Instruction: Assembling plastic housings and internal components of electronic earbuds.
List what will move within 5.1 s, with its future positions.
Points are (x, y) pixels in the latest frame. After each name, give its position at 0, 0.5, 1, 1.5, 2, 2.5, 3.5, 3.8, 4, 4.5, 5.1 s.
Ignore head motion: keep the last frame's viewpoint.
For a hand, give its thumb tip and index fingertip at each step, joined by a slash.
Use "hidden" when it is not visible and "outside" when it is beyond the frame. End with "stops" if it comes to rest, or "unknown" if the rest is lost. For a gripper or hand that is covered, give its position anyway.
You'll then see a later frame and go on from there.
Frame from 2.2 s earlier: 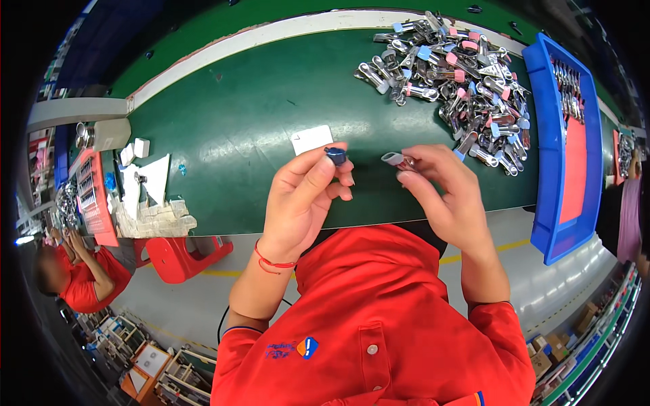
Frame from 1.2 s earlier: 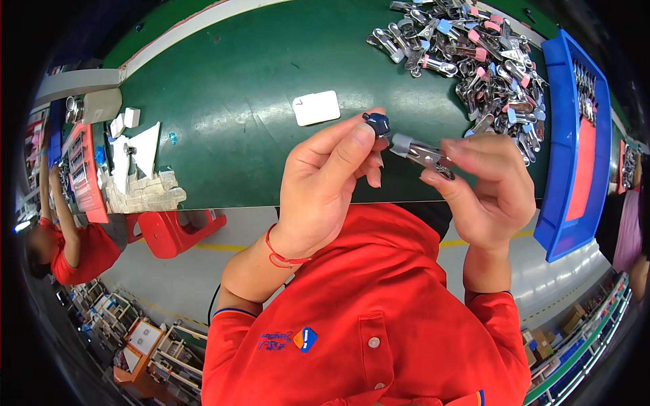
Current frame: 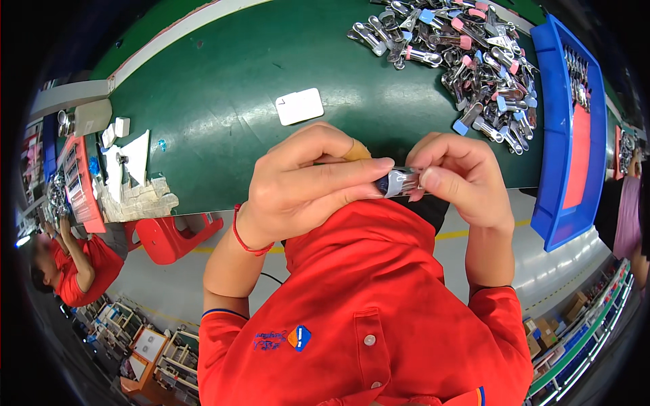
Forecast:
dark blue earbud: (382, 184) (382, 196) (380, 201) (372, 181) (379, 176) (416, 170) hidden hidden hidden hidden hidden
metal clip with grey tips: (404, 182) (406, 188) (404, 191) (403, 177) (393, 170) (435, 172) hidden hidden hidden (580, 119) (580, 119)
dark blue earbud: hidden hidden hidden hidden hidden hidden outside outside outside (330, 137) (346, 153)
small white block: (300, 106) (300, 106) (300, 106) (300, 106) (300, 106) (300, 106) (300, 106) (300, 106) (297, 104) (325, 135) (338, 139)
left hand: (370, 190)/(391, 164) (370, 205)/(385, 179) (368, 211)/(385, 184) (366, 202)/(376, 169) (381, 203)/(382, 152) (395, 190)/(391, 139) (296, 139)/(265, 102) (326, 139)/(299, 92) (318, 125)/(296, 90) (346, 155)/(339, 112) (341, 167)/(343, 129)
right hand: (424, 176)/(414, 172) (423, 190)/(422, 185) (419, 194)/(419, 185) (413, 175)/(420, 144) (395, 186)/(395, 162) (445, 178)/(466, 153) outside outside outside (361, 147)/(352, 129) (368, 160)/(361, 114)

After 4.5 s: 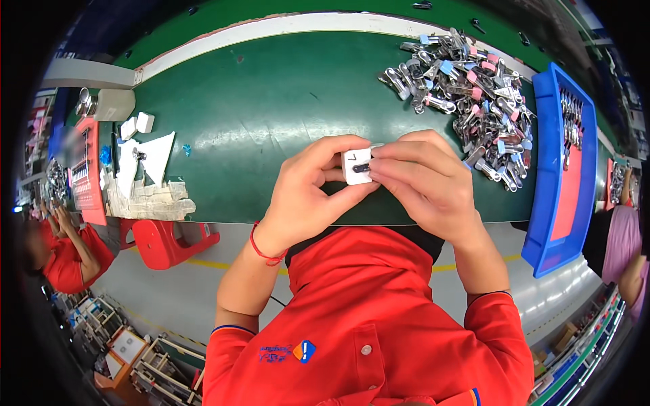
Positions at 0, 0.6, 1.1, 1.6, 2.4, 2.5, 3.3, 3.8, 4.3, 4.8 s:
dark blue earbud: (363, 167) (376, 182) (366, 163) (358, 155) (389, 150) (389, 152) (381, 174) (388, 174) (388, 172) (377, 160)
small white block: (359, 165) (376, 171) (347, 149) (347, 143) stops
metal clip with grey tips: hidden hidden hidden hidden (414, 138) (411, 137) (442, 153) (411, 155) (406, 156) (406, 146)
left hand: (368, 185)/(367, 146) (364, 194)/(373, 162) (338, 167)/(336, 132) (359, 169)/(362, 139) (394, 170)/(399, 138) (393, 169)/(398, 137) (382, 193)/(388, 160) (383, 191)/(393, 164) (386, 187)/(392, 159) (369, 168)/(379, 145)
right hand: (383, 179)/(380, 162) (391, 190)/(390, 151) (381, 172)/(375, 153) (398, 152)/(390, 126) (438, 146)/(412, 123) (437, 141)/(412, 117) (455, 154)/(431, 147) (405, 165)/(400, 156) (404, 167)/(401, 135) (413, 163)/(416, 128)

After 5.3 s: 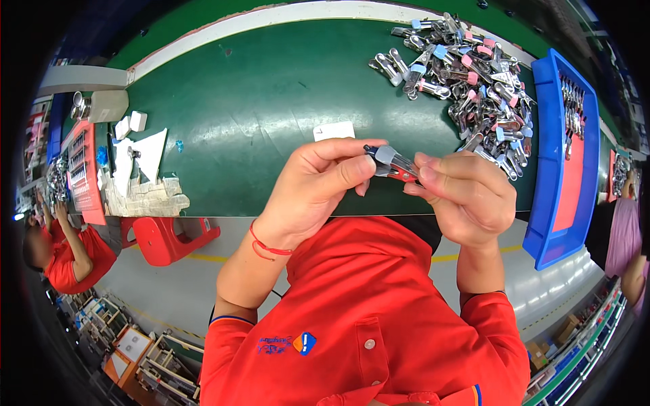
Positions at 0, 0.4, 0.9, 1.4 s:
dark blue earbud: (372, 153) (380, 176) (377, 198) (381, 211)
metal clip with grey tips: (397, 164) (400, 181) (403, 190) (402, 203)
left hand: (362, 160)/(376, 141) (373, 189)/(388, 174) (365, 204)/(387, 178) (367, 224)/(386, 193)
right hand: (413, 180)/(426, 171) (415, 196)/(425, 187) (421, 194)/(419, 180) (420, 195)/(426, 195)

